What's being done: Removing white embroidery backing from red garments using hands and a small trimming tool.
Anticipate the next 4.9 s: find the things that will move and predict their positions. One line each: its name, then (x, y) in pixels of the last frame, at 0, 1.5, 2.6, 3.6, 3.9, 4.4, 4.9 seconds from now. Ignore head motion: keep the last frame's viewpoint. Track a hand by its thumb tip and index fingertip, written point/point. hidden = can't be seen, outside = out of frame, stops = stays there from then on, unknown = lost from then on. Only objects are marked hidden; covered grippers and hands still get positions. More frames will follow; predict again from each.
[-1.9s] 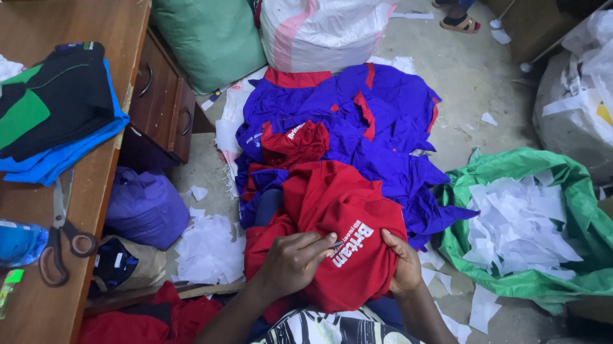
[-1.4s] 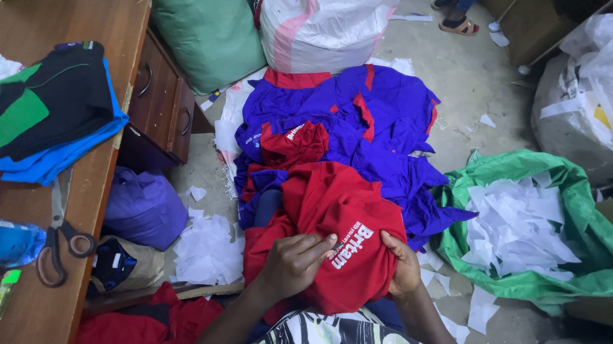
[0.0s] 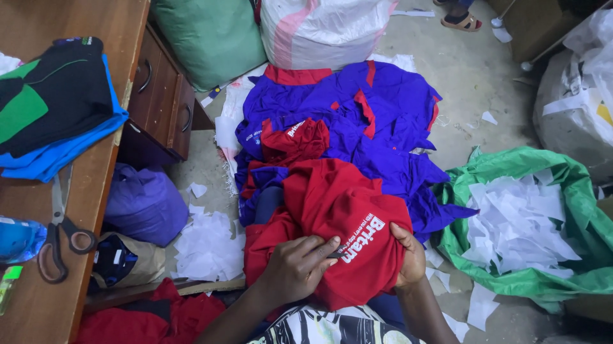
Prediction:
small thread snips: (331, 255) (332, 254) (329, 259) (326, 256) (330, 256) (307, 254) (292, 221)
left hand: (330, 260)/(337, 239) (328, 260)/(334, 239) (326, 265)/(332, 245) (324, 260)/(330, 246) (326, 262)/(330, 243) (318, 272)/(317, 266) (303, 223)/(306, 227)
right hand: (395, 228)/(373, 225) (391, 230)/(372, 228) (390, 225)/(370, 223) (394, 226)/(372, 222) (396, 226)/(374, 221) (432, 278)/(414, 264) (375, 226)/(389, 191)

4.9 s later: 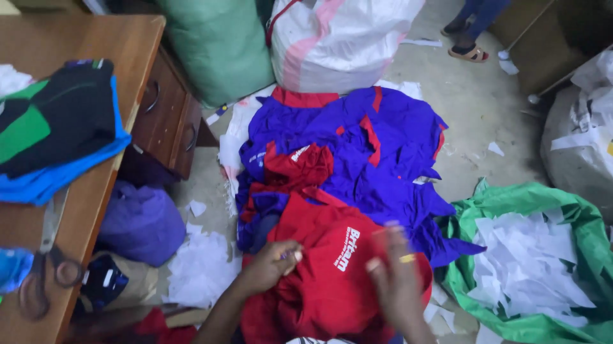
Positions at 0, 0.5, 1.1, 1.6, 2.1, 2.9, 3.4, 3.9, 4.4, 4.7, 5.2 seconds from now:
red polo shirt with white Britam logo: (330, 268) (328, 257) (333, 233) (332, 238) (342, 238) (326, 255) (331, 252) (330, 256) stops
crumpled red garment: (298, 166) (296, 173) (300, 147) (275, 160) (235, 204) stops
small thread snips: (287, 254) (296, 204) (307, 144) hidden hidden (332, 292) (326, 292) (335, 297) (334, 296) stops
left hand: (298, 256)/(302, 260) (315, 185)/(321, 181) (321, 144)/(327, 150) (323, 155)/(325, 154) (248, 297)/(257, 280) (322, 300)/(340, 283) (325, 307)/(328, 269) (336, 307)/(331, 278) stops
right hand: (374, 264)/(390, 228) (313, 283)/(311, 274) (353, 218)/(346, 220) (349, 243)/(340, 246) (422, 226)/(393, 217) (380, 266)/(364, 271) (358, 289)/(355, 276) (355, 308)/(352, 297) (358, 307)/(353, 301) (354, 310)/(349, 301) (354, 310)/(348, 300)

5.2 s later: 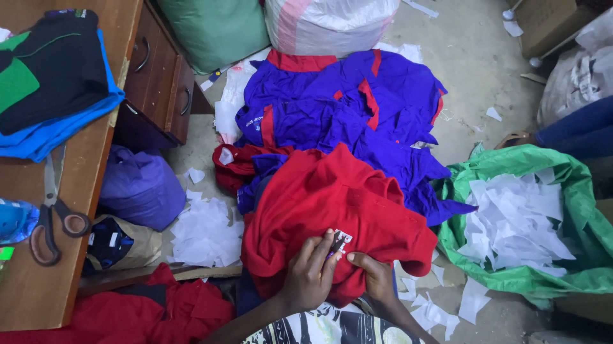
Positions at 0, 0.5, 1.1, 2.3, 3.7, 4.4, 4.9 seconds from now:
left hand: (336, 256)/(331, 230) (331, 254)/(327, 231) (330, 255)/(329, 232) (329, 250)/(329, 232) (331, 259)/(338, 239) stops
right hand: (355, 266)/(349, 258) (358, 257)/(351, 254) (357, 259)/(350, 255) (356, 261)/(349, 255) (382, 243)/(373, 238) (382, 242)/(371, 241) (382, 243)/(369, 242)

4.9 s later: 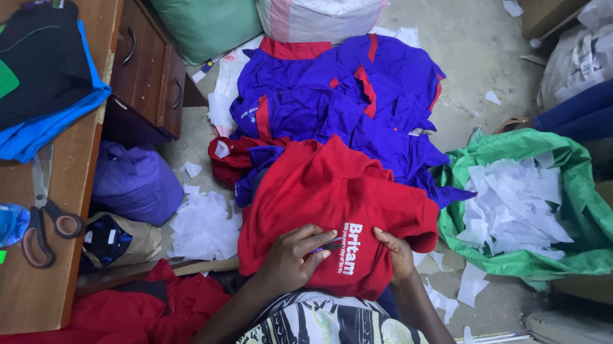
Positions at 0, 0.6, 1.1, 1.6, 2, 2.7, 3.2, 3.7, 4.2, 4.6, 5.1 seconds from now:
small thread snips: (329, 247) (327, 246) (329, 248) (331, 248) (331, 249) (328, 248) (328, 227) (344, 257) (346, 251) (342, 252) (339, 248)
left hand: (324, 253)/(334, 233) (329, 249)/(335, 234) (329, 252)/(335, 233) (333, 254)/(336, 235) (333, 255)/(337, 236) (331, 251)/(335, 233) (333, 235)/(332, 215) (340, 265)/(346, 242) (341, 257)/(348, 237) (337, 259)/(345, 239) (333, 255)/(339, 238)
right hand: (381, 234)/(368, 233) (377, 237)/(363, 236) (378, 246)/(370, 243) (376, 252)/(371, 246) (375, 252)/(371, 238) (372, 254)/(369, 248) (334, 279)/(329, 256) (372, 255)/(369, 241) (368, 257)/(373, 232) (365, 257)/(372, 232) (362, 258)/(369, 235)

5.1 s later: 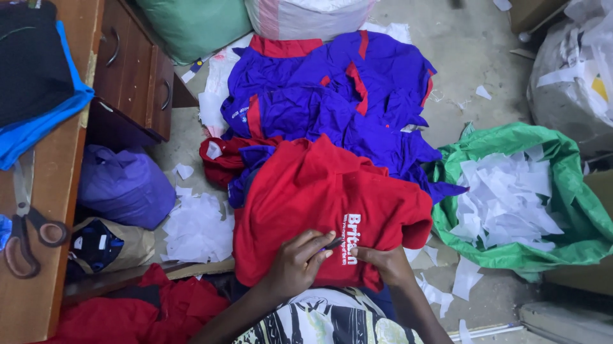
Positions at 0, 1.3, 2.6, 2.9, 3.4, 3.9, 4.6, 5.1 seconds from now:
small thread snips: (332, 245) (325, 258) (333, 248) (331, 249) (331, 263) (330, 261) (329, 261) (330, 266)
left hand: (327, 252)/(333, 235) (326, 263)/(333, 243) (323, 256)/(331, 239) (321, 257)/(328, 239) (322, 268)/(330, 251) stops
right hand: (356, 254)/(363, 230) (358, 252)/(357, 236) (354, 251)/(357, 233) (353, 251)/(355, 234) (352, 252)/(353, 236) stops

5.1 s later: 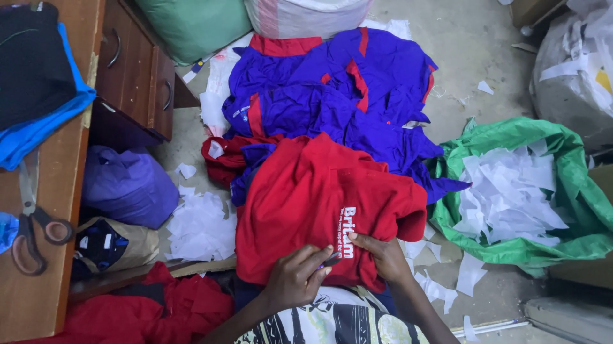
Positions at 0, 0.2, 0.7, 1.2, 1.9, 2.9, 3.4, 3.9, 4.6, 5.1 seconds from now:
red polo shirt with white Britam logo: (327, 209) (328, 210) (327, 209) (327, 208) (327, 208) (326, 209) (325, 209) (318, 202) (313, 201) (326, 180)
crumpled red garment: (224, 160) (224, 160) (224, 160) (224, 160) (224, 160) (224, 160) (224, 160) (224, 160) (224, 160) (229, 130)
small thread snips: (330, 261) (330, 261) (330, 259) (329, 258) (324, 256) (326, 258) (327, 251) (318, 239) (307, 225) hidden
left hand: (325, 267)/(330, 248) (325, 267)/(329, 248) (324, 266)/(330, 246) (323, 265)/(329, 246) (324, 261)/(326, 241) (324, 264)/(328, 245) (323, 260)/(326, 244) (302, 290)/(325, 295) (311, 234)/(323, 232) (234, 139)/(232, 139)
right hand: (356, 241)/(351, 233) (355, 237)/(352, 230) (356, 237)/(351, 231) (357, 237)/(351, 232) (352, 234)/(347, 228) (353, 235)/(350, 226) (352, 237)/(348, 228) (333, 258)/(328, 257) (394, 205)/(396, 200) (321, 208)/(324, 184)

